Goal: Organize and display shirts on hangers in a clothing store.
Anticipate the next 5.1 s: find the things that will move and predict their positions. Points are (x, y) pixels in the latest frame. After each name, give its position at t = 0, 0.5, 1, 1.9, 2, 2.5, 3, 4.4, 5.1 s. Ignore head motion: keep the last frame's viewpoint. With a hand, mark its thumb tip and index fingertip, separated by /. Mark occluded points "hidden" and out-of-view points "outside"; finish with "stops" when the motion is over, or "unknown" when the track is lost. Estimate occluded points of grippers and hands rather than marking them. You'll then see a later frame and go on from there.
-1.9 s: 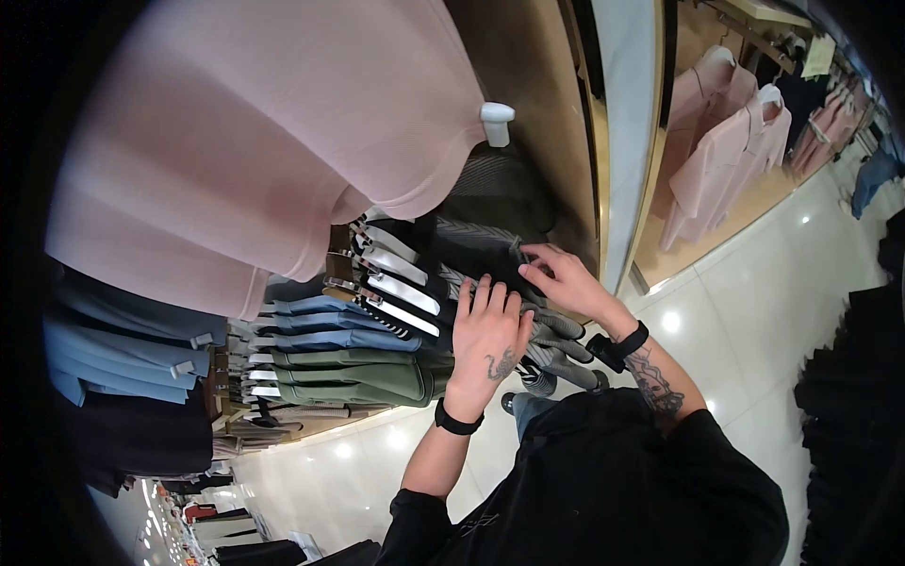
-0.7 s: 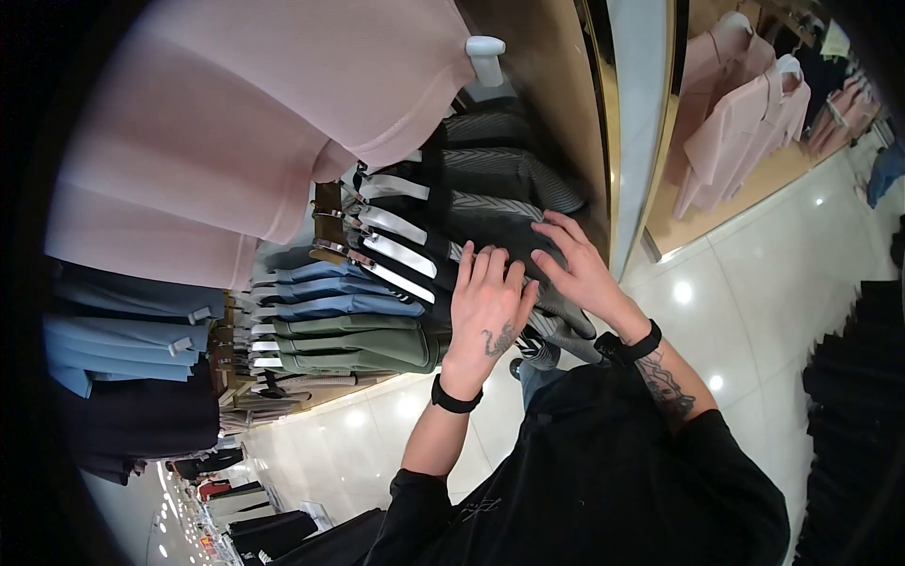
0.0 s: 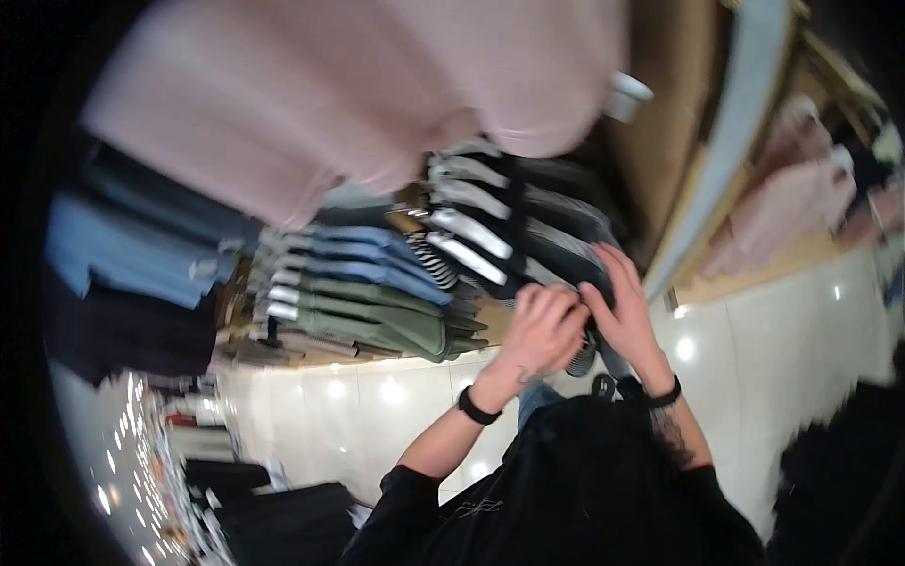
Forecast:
left hand: (574, 329)/(584, 311) (567, 345)/(559, 338) (480, 399)/(472, 390) (375, 497)/(373, 493) (375, 489)/(374, 485) (310, 375)/(309, 366) (299, 339)/(292, 323) (257, 323)/(262, 305) (261, 323)/(259, 306)
right hand: (588, 287)/(598, 248) (580, 265)/(577, 232) (534, 291)/(543, 256) (363, 401)/(352, 388) (353, 394)/(343, 380) (328, 354)/(320, 326) (325, 341)/(315, 316) (291, 331)/(300, 300) (308, 311)/(311, 286)

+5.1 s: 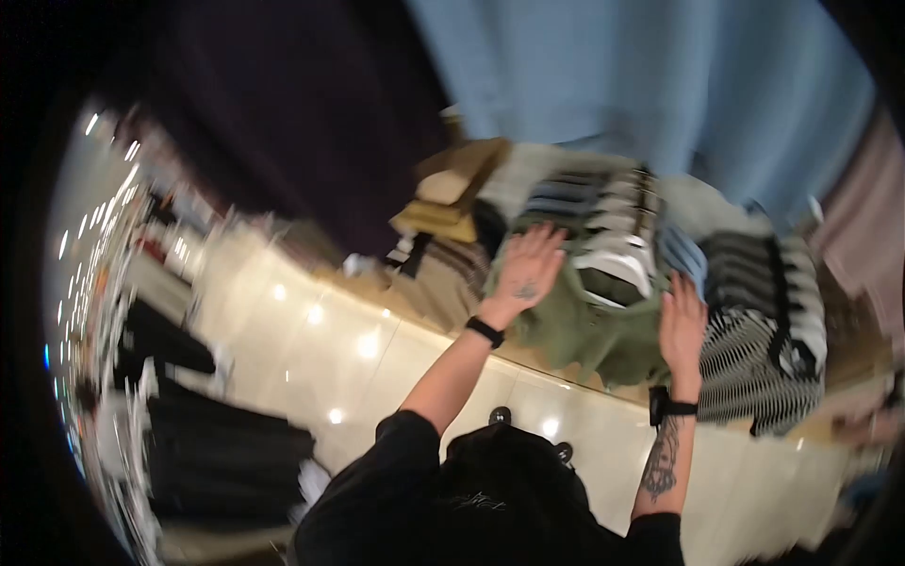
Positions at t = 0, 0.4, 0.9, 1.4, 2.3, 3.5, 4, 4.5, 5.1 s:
left hand: (557, 255)/(559, 231) (553, 264)/(553, 241) (526, 310)/(525, 279) (352, 408)/(354, 404) (274, 376)/(279, 376) (235, 305)/(237, 305) (234, 264)/(235, 265) (251, 194)/(253, 184) (267, 193)/(269, 186)
right hand: (667, 299)/(678, 275) (669, 292)/(676, 267) (661, 342)/(684, 314) (420, 390)/(426, 372) (311, 331)/(315, 331) (261, 263)/(267, 263) (257, 223)/(261, 224) (271, 183)/(272, 172) (276, 179)/(277, 168)

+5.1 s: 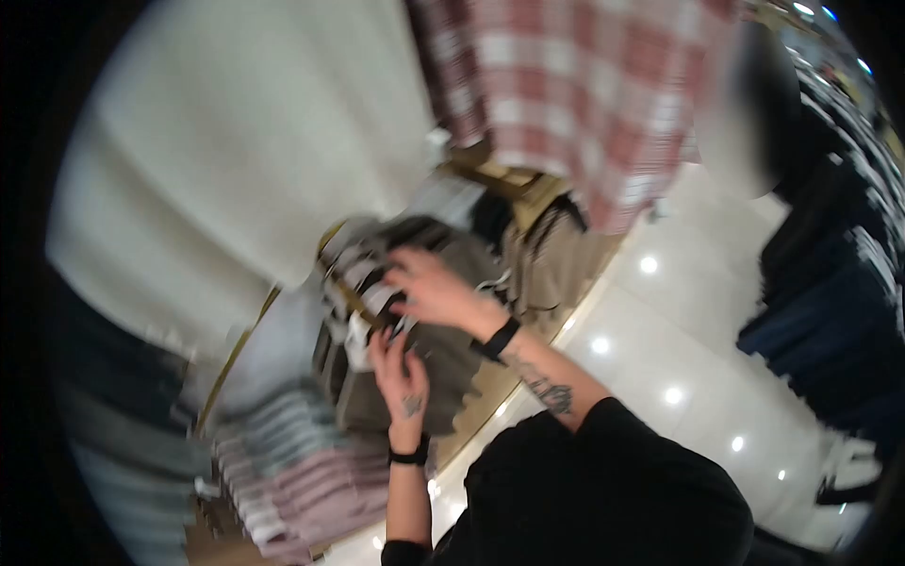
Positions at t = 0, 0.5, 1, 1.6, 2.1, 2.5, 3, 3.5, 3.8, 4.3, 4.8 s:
bunch of paper hang tags: hidden hidden hidden (419, 386) (443, 352) (446, 379) (450, 388) (445, 388) (444, 384) (447, 375) (445, 383)
left hand: (403, 353)/(403, 329) (411, 346)/(408, 322) (395, 350)/(399, 343) (383, 347)/(376, 338) (409, 355)/(394, 335) (421, 381)/(425, 355) (429, 390)/(425, 370) (422, 392)/(403, 372) (431, 386)/(424, 374) (425, 384)/(426, 377) (418, 383)/(426, 371)
right hand: (398, 306)/(389, 279) (417, 309)/(403, 292) (415, 314)/(401, 291) (431, 389)/(413, 358) (442, 372)/(434, 341) (457, 410)/(434, 355) (449, 376)/(435, 360) (450, 375)/(440, 361) (453, 373)/(449, 351) (462, 347)/(458, 347) (457, 374)/(452, 363)

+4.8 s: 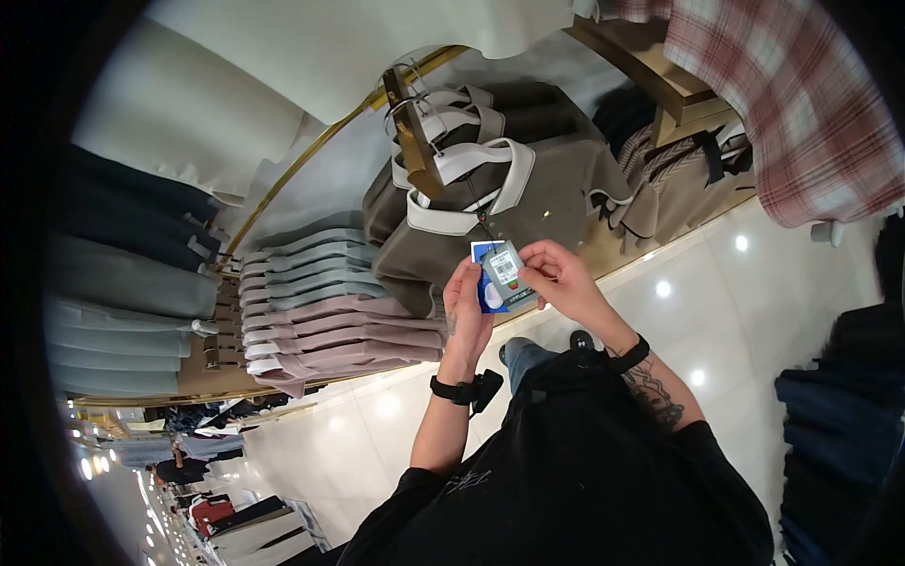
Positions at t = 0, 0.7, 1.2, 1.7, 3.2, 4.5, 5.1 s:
bunch of paper hang tags: (502, 276) (509, 265) (503, 266) (506, 264) (513, 258) (496, 258) (465, 192)
left hand: (473, 264)/(487, 253) (472, 267)/(481, 255) (464, 272)/(472, 256) (470, 275)/(477, 247) (483, 265)/(483, 240) (483, 270)/(482, 244) (390, 289)/(394, 270)
right hand: (520, 273)/(519, 257) (521, 253)/(523, 255) (516, 255)/(521, 256) (520, 258)/(524, 253) (521, 251)/(524, 255) (497, 253)/(496, 239) (473, 193)/(473, 181)

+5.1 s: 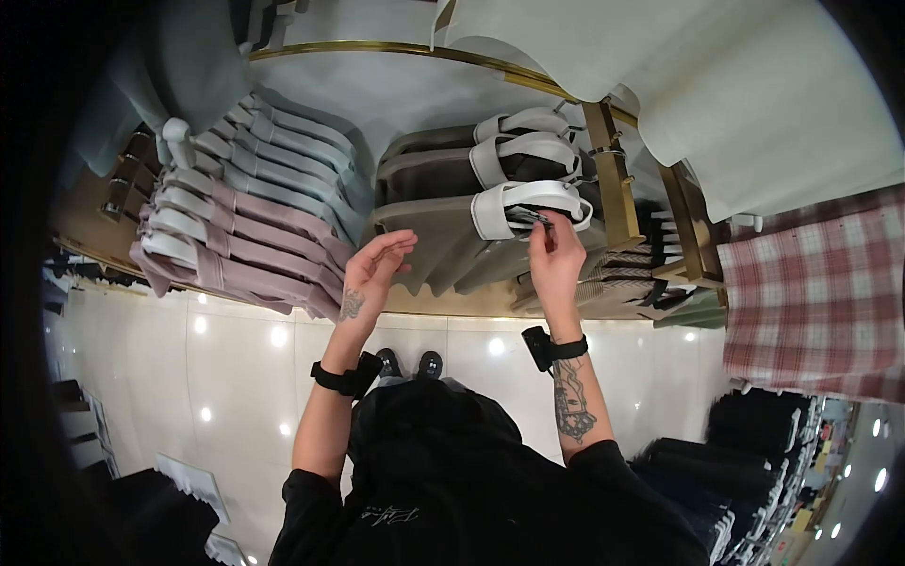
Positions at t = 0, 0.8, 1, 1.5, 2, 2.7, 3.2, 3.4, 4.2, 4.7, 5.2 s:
brown polo shirt with white collar on hanger: (474, 252) (480, 252) (493, 263) (519, 334) (543, 419) (380, 367) (301, 406) (365, 395) (404, 378) (411, 272) (436, 326)
left hand: (397, 251)/(410, 233) (399, 259)/(411, 249) (418, 276)/(429, 266) (423, 344)/(429, 333) (380, 365)/(371, 354) (334, 344)/(351, 311) (381, 289)/(446, 267) (416, 339)/(480, 329) (351, 502)/(394, 467) (354, 457)/(357, 451) (342, 485)/(320, 452)
right hand: (537, 224)/(542, 213) (559, 220)/(577, 195) (568, 223)/(572, 206) (575, 307)/(580, 287) (604, 344)/(613, 328) unknown

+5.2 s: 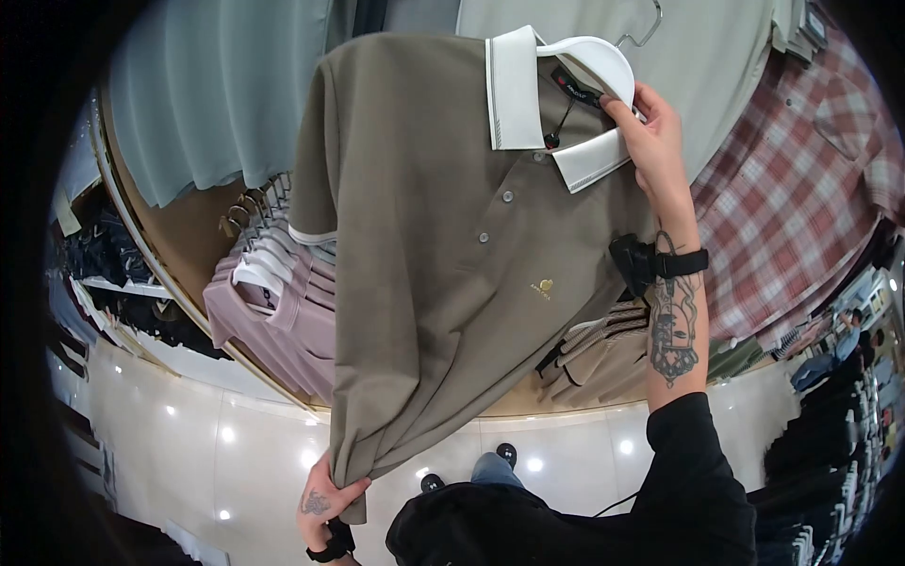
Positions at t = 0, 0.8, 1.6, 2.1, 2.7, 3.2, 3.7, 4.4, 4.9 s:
brown polo shirt with white collar on hanger: (445, 269) (421, 371) (370, 405) (307, 456) (371, 400) (409, 387) stops
left hand: (370, 482)/(353, 454) (441, 437)/(425, 383) (395, 428)/(371, 419) (243, 509)/(234, 462) (240, 417)/(267, 381) (272, 361)/(307, 336) (288, 364)/(324, 341) (298, 350)/(336, 333) (295, 343)/(336, 329)
right hand: (605, 98)/(604, 83) (511, 251)/(510, 228) (420, 462)/(389, 430) (391, 445)/(376, 434) (414, 410)/(390, 427) (473, 390)/(442, 398) unknown

